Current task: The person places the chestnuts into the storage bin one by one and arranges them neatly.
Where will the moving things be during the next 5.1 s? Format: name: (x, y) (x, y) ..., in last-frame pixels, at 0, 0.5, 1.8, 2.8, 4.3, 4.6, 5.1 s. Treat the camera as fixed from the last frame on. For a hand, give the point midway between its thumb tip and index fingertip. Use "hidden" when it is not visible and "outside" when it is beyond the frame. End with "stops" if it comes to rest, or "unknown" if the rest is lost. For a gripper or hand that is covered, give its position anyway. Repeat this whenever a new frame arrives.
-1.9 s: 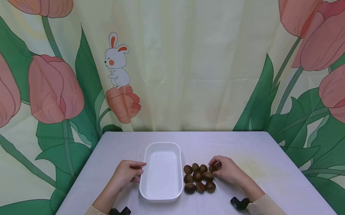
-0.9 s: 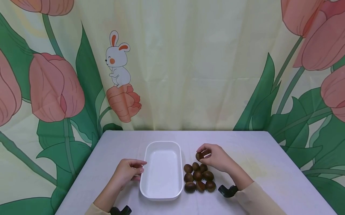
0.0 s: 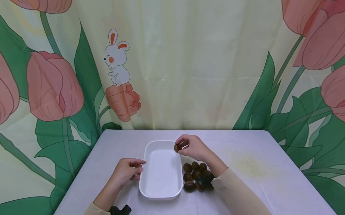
brown chestnut: (178, 148) (167, 146) (154, 154) stops
right hand: (178, 150) (167, 147) (155, 153) (156, 155) (178, 144) (188, 147) (203, 158)

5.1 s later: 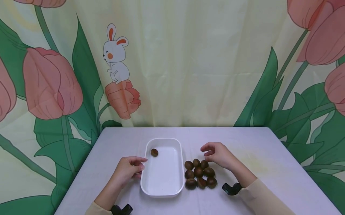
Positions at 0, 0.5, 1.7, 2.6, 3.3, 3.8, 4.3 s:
brown chestnut: (204, 164) (204, 164) (205, 164) (195, 151) (174, 144) (159, 147) (155, 156)
right hand: (204, 155) (206, 162) (207, 164) (196, 151) (175, 144) (159, 147) (155, 155)

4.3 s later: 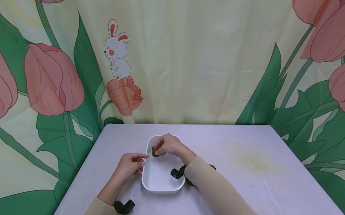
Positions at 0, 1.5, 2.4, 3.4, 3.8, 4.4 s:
right hand: (156, 152) (158, 154) (159, 148) (176, 143) (193, 146) (207, 158)

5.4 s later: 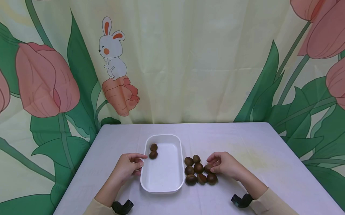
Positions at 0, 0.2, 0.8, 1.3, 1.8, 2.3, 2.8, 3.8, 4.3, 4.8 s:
brown chestnut: (209, 169) (209, 169) (205, 165) (195, 162) (184, 159) (169, 157) (161, 154) (155, 159) stops
right hand: (211, 169) (211, 168) (208, 165) (197, 162) (185, 159) (171, 157) (161, 154) (156, 159) stops

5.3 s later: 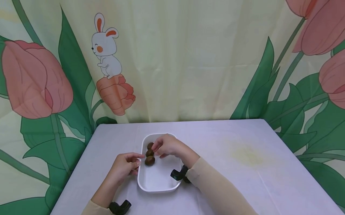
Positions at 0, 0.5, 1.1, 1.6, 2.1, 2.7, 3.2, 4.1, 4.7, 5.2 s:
brown chestnut: (209, 176) (209, 176) (209, 176) (209, 176) (209, 176) (209, 176) (209, 178) (207, 172) (198, 167) (185, 164)
right hand: (156, 154) (164, 150) (181, 150) (196, 155) (206, 164) (209, 173) (210, 178) (208, 173) (200, 166) (186, 163)

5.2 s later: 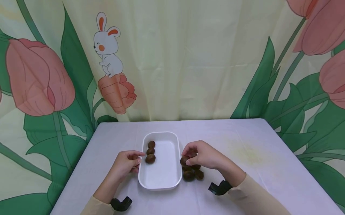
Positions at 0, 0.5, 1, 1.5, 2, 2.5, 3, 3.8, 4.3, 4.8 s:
brown chestnut: (185, 162) (171, 159) (161, 158) (155, 159) (154, 162) (155, 164) (154, 164) (150, 167) stops
right hand: (186, 161) (172, 159) (162, 158) (155, 159) (154, 162) (156, 164) (156, 164) (155, 164) (155, 159) (160, 155)

